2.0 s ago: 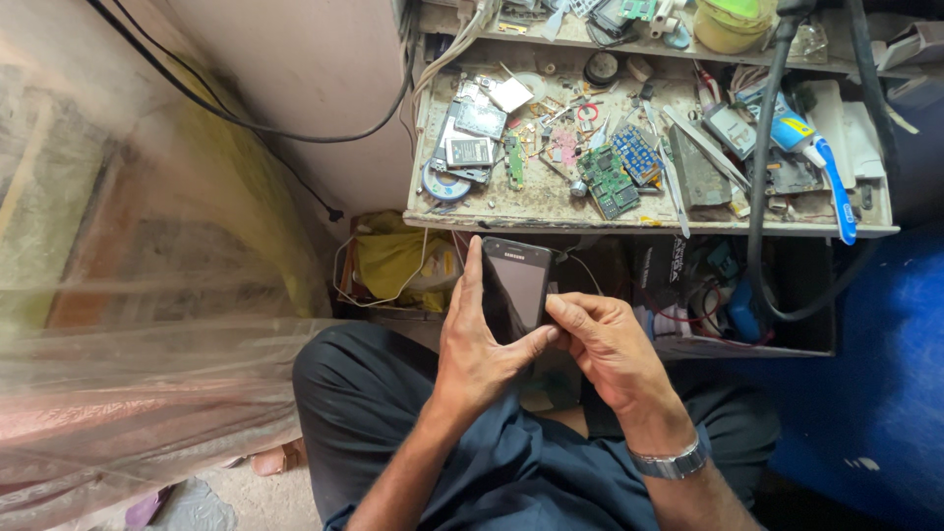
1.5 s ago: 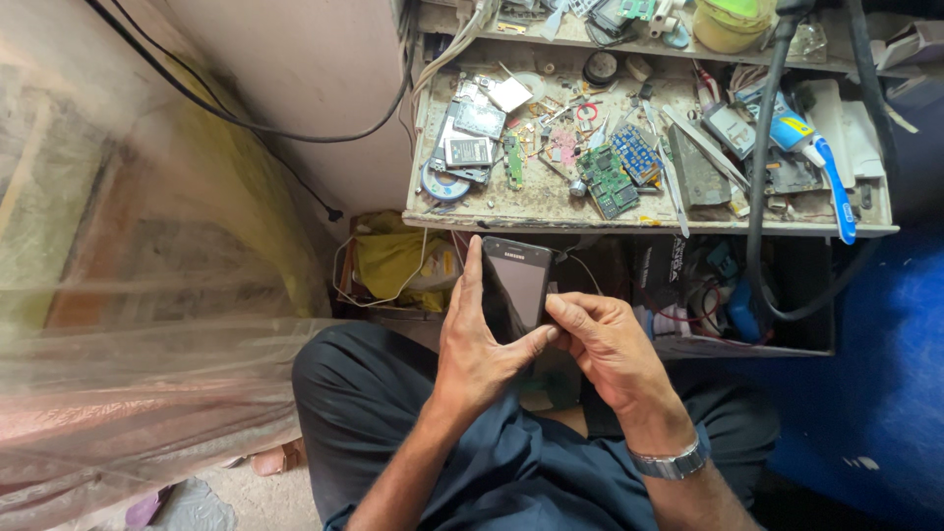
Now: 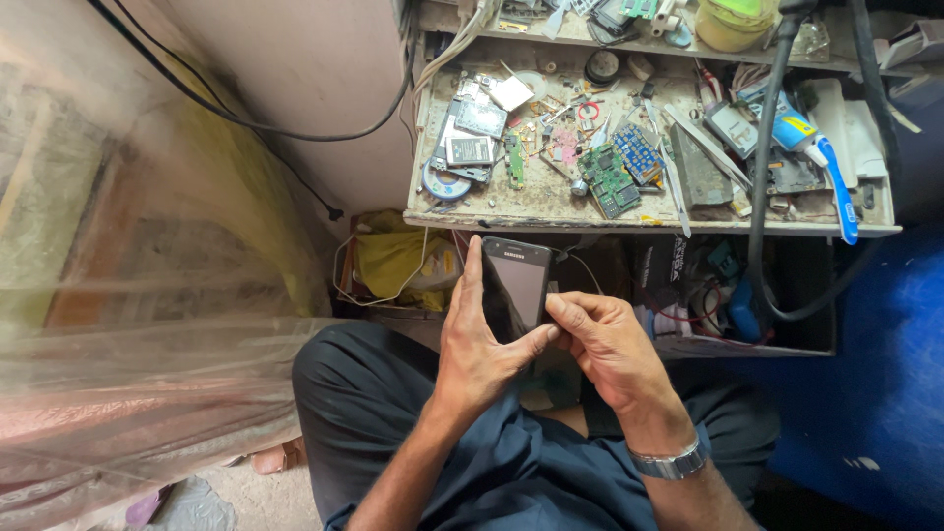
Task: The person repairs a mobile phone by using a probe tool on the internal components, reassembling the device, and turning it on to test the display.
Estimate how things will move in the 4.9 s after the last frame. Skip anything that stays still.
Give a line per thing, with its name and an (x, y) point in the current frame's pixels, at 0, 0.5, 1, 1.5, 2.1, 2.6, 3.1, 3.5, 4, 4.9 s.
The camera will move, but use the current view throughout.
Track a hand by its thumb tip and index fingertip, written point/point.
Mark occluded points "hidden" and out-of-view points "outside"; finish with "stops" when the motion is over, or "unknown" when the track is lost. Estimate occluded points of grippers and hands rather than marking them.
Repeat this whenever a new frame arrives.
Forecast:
black Samsung smartphone: (513, 292) (507, 291) (505, 291) (517, 292) (534, 293) (537, 292) (538, 287) (525, 278) (527, 278) (518, 282)
left hand: (555, 331)/(468, 235) (544, 324)/(456, 235) (547, 326)/(456, 235) (511, 317)/(483, 258) (535, 332)/(505, 273) (528, 333)/(502, 263) (525, 323)/(502, 271) (507, 304)/(510, 279) (507, 304)/(509, 278) (486, 292)/(531, 289)
right hand: (558, 304)/(543, 309) (554, 305)/(544, 292) (551, 308)/(543, 287) (553, 310)/(544, 294) (559, 305)/(536, 294) (561, 308)/(544, 293) (567, 305)/(552, 290) (560, 314)/(543, 292) (556, 323)/(539, 306) (549, 330)/(535, 314)

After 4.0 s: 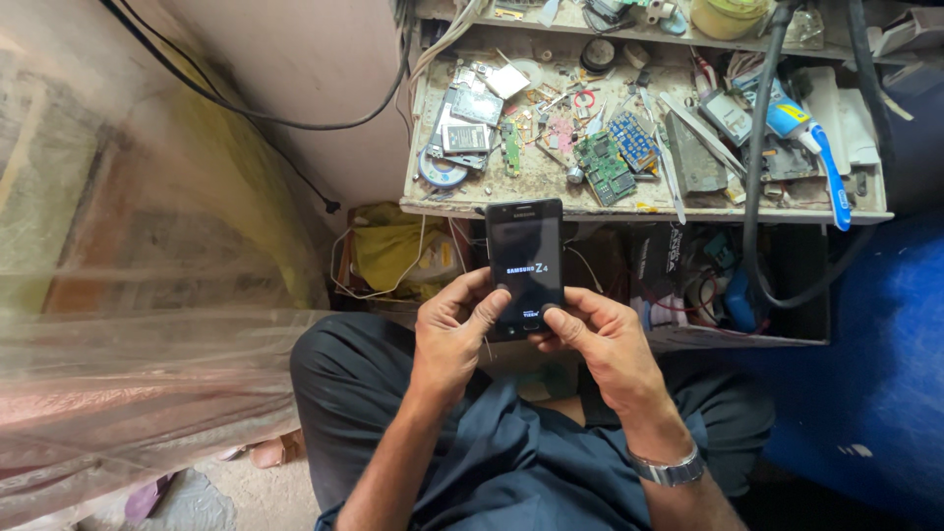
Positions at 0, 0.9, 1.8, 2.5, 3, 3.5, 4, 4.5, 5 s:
black Samsung smartphone: (525, 270) (516, 273) (497, 210) (521, 118) stops
left hand: (505, 295)/(507, 269) (484, 283)/(529, 281) (440, 198)/(526, 194) (462, 102)/(551, 103) (474, 102)/(554, 107) stops
right hand: (553, 315)/(537, 298) (547, 322)/(533, 305) (661, 362)/(657, 352) (666, 360)/(675, 362) (665, 363)/(672, 360) stops

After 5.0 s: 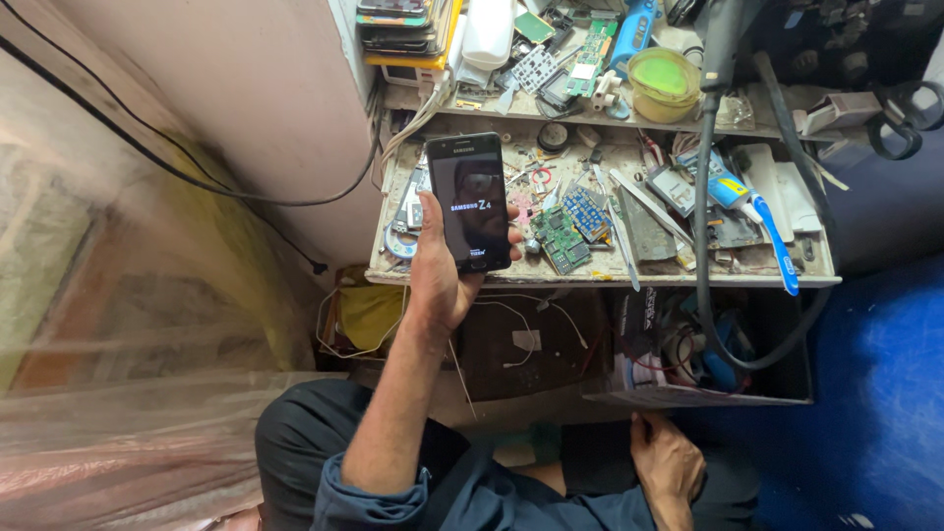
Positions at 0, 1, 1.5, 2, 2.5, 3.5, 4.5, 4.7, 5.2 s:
black Samsung smartphone: (470, 205) (471, 204) (466, 197) (477, 187) stops
left hand: (417, 193)/(492, 188) (419, 194)/(492, 188) (418, 189)/(488, 185) (427, 178)/(496, 179) (427, 181)/(496, 183) (428, 183)/(498, 185) (434, 180)/(496, 182) stops

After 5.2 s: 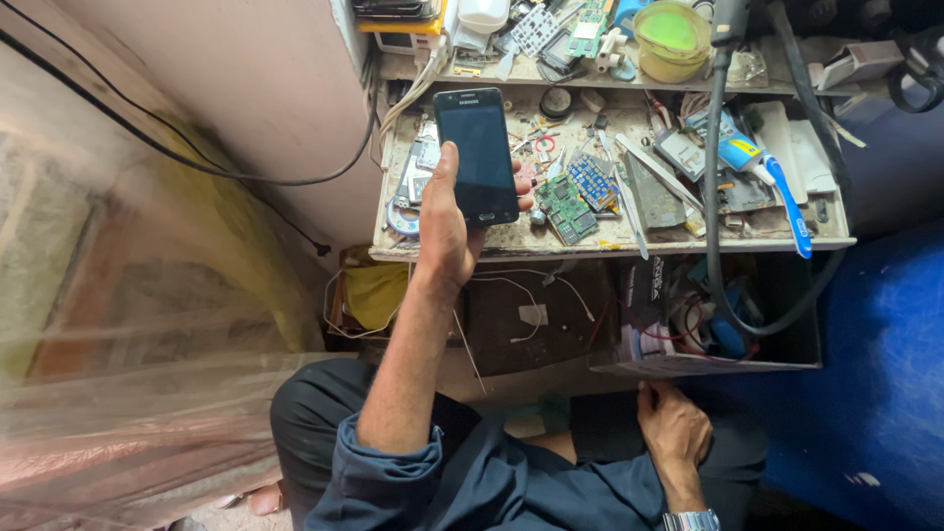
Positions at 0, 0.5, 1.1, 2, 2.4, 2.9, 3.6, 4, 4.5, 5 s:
left hand: (441, 145)/(498, 150) (451, 148)/(498, 151) (466, 153)/(490, 147) (442, 148)/(501, 150) (435, 147)/(498, 148) stops

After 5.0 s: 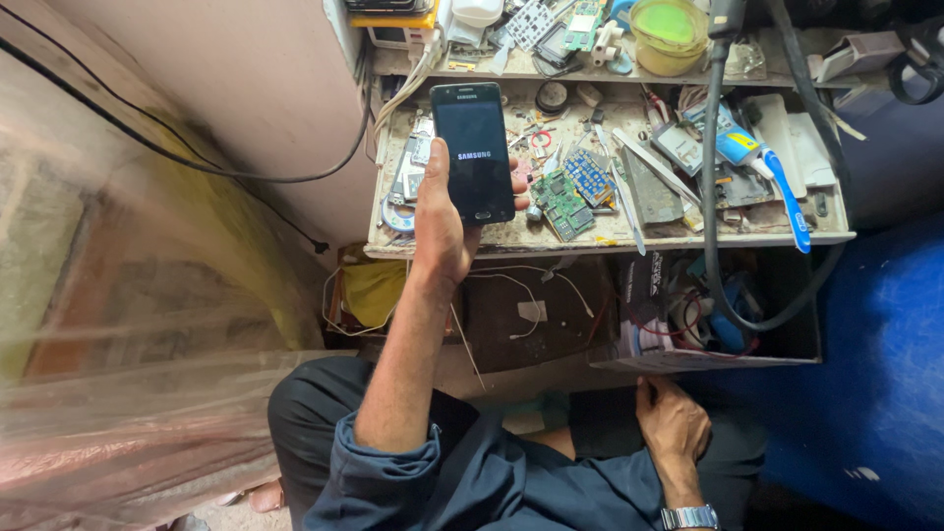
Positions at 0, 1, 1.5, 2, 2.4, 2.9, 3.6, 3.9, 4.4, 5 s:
black Samsung smartphone: (474, 155) (473, 154) (474, 154) (474, 154) (474, 154) (494, 288) (501, 342) stops
left hand: (429, 144)/(496, 146) (427, 142)/(496, 147) (426, 143)/(497, 146) (426, 142)/(495, 142) (427, 144)/(495, 140) (442, 278)/(519, 272) (452, 336)/(515, 328) stops
right hand: (644, 380)/(648, 378) (644, 381)/(649, 378) (644, 380)/(649, 375) (644, 379)/(650, 378) (645, 380)/(650, 379) (590, 366)/(586, 346) (544, 372)/(540, 336) stops

